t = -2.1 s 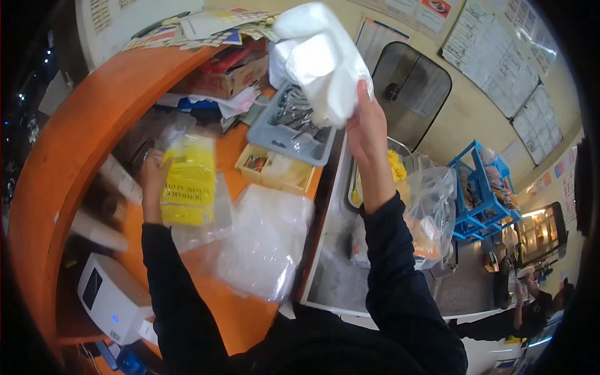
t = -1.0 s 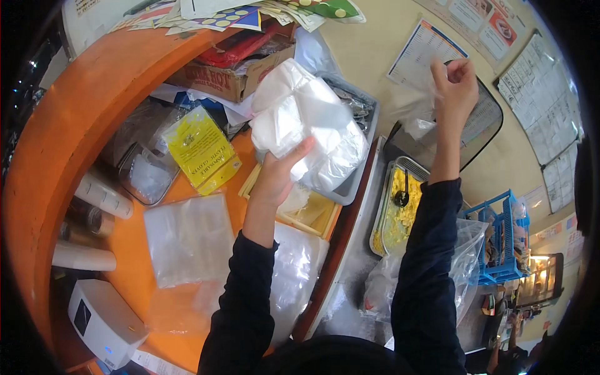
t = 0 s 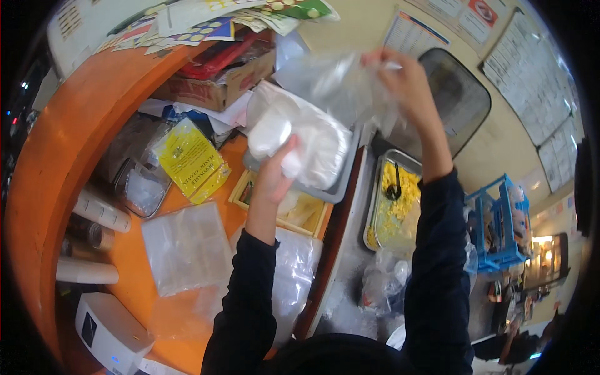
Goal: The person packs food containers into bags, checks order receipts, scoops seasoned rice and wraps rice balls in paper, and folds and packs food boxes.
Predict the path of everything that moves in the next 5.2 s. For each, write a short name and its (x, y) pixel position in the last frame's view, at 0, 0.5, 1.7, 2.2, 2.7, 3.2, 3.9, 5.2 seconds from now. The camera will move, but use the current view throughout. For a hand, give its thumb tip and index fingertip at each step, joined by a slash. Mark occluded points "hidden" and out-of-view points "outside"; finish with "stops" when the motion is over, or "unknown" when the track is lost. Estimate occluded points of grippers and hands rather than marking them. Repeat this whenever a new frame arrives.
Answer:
bundle of white plastic bags: (296, 135) (296, 161) (296, 161) (296, 161) hidden hidden hidden hidden
clear plastic bag: (342, 86) hidden (406, 274) (413, 291) (464, 261) hidden hidden hidden
white and orange noodle box: hidden hidden (498, 288) (498, 288) (498, 288) (498, 288) (498, 288) (489, 318)
left hand: (288, 140)/(291, 131) (472, 232)/(451, 162) (447, 322)/(446, 311) (419, 323)/(438, 282) (466, 273)/(483, 252) (486, 364)/(485, 362) (507, 320)/(509, 315) (485, 330)/(487, 323)

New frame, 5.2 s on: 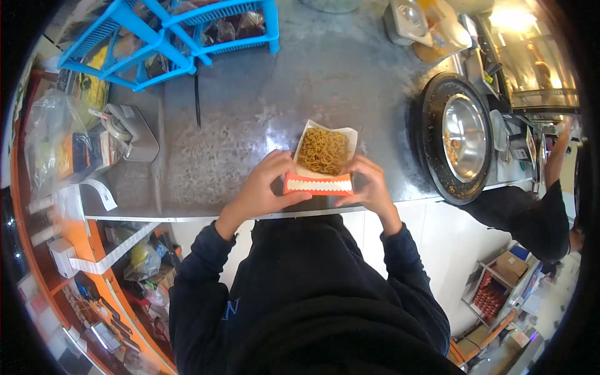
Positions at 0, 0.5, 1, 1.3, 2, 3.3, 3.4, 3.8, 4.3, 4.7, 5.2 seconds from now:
white and orange noodle box: (322, 161) (319, 151) (295, 163) (201, 200) (151, 200) hidden hidden hidden hidden hidden hidden
long strip of order labels: (114, 255) (114, 255) (114, 255) (114, 255) (114, 255) (107, 259) (106, 253) (105, 255) (100, 265) (95, 273) (94, 279)
left hand: (309, 198)/(302, 177) (298, 121)/(298, 133) (275, 136)/(254, 130) (181, 189)/(180, 188) (141, 208)/(133, 199) (100, 267)/(104, 279) (100, 263)/(101, 268) (105, 274)/(104, 269) (95, 284)/(96, 279) (90, 289)/(90, 285) (86, 295)/(86, 293)
right hand: (333, 209)/(340, 181) (333, 139)/(341, 134) (299, 143)/(300, 138) (187, 150)/(188, 149) (161, 154)/(173, 152) (155, 121)/(175, 98) (111, 180)/(124, 159) (94, 277)/(90, 263) (75, 277)/(72, 263) (80, 289)/(71, 278) (84, 295)/(79, 295)

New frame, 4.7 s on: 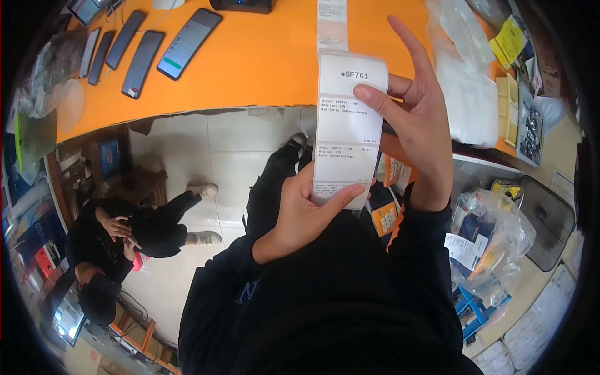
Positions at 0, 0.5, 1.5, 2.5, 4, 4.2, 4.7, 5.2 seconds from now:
long strip of order labels: (347, 117) (340, 121) (347, 155) hidden hidden hidden hidden hidden
left hand: (362, 192)/(358, 163) (357, 185)/(354, 165) (343, 191)/(334, 162) (316, 345)/(316, 347) outside outside outside outside
right hand: (359, 90)/(389, 26) (367, 185)/(380, 165) (405, 334)/(402, 335) (273, 331)/(270, 328) (258, 374)/(256, 371) (279, 374)/(279, 372) outside outside

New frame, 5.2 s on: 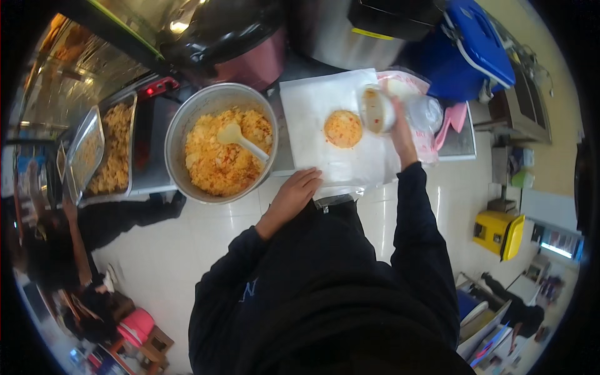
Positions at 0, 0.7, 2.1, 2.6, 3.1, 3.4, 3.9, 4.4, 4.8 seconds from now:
small white plastic-covered bowl: (377, 110) (233, 134) stops
left hand: (317, 190)/(320, 181) (308, 168)/(308, 161) (308, 174)/(311, 167) (321, 143)/(316, 126) (365, 160)/(354, 130) (364, 158)/(351, 129) (364, 155)/(354, 128) (344, 158)/(347, 137) (319, 144)/(320, 139)
right hand: (390, 102)/(381, 94) (376, 170)/(370, 136) (386, 171)/(385, 159) (378, 126)/(381, 127) (330, 89)/(328, 79) (328, 89)/(328, 81) (360, 114)/(348, 109) (359, 152)/(348, 136) (371, 140)/(371, 132)

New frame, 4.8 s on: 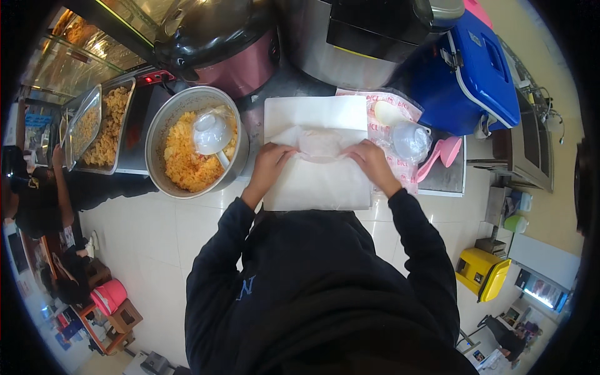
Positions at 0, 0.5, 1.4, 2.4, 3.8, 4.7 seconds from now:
small white plastic-covered bowl: (212, 133) (212, 133) (212, 133) (212, 133) (214, 133) (144, 196)
white wrapping paper with rice ball: (320, 145) (319, 138) (315, 143) (400, 171) hidden hidden
left hand: (294, 155)/(296, 150) (300, 141)/(298, 139) (301, 162)/(302, 150) (351, 163)/(343, 135) (176, 232)/(173, 221) (126, 217)/(136, 186)
right hand: (348, 159)/(349, 152) (339, 142)/(343, 140) (324, 159)/(331, 134) (397, 169)/(407, 167) (227, 127)/(205, 120) (215, 132)/(227, 121)

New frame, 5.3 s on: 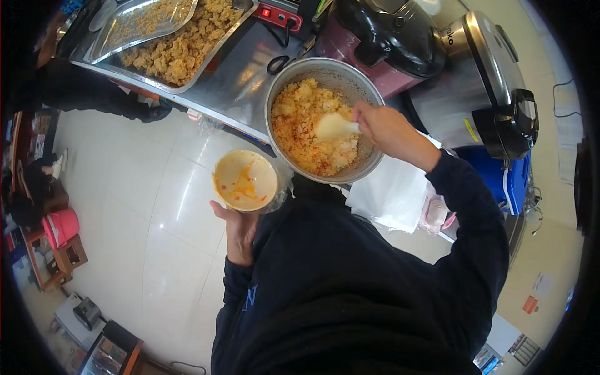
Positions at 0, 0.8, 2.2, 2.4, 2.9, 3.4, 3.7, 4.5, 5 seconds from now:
small white plastic-covered bowl: (247, 180) (283, 188) (274, 111) (282, 122) (294, 111) (287, 96) (338, 105) (307, 98) (305, 95)
white rice paddle: (339, 127) (351, 128) (347, 107) (350, 122) (352, 167) (367, 116) (362, 100) (337, 135) (366, 130)
left hand: (202, 199)/(232, 166) (273, 210)/(268, 179) (272, 133)/(256, 101) (296, 147)/(254, 109) (333, 135)/(275, 88) (312, 111)/(263, 80) (337, 110)/(320, 91) (288, 99)/(297, 80) (286, 95)/(297, 78)
right hand: (358, 124)/(359, 116) (362, 119)/(361, 121) (364, 102)/(364, 100) (368, 127)/(372, 127) (354, 166)/(353, 167) (382, 111)/(377, 109) (385, 122)/(379, 97) (347, 141)/(355, 140) (390, 129)/(380, 124)

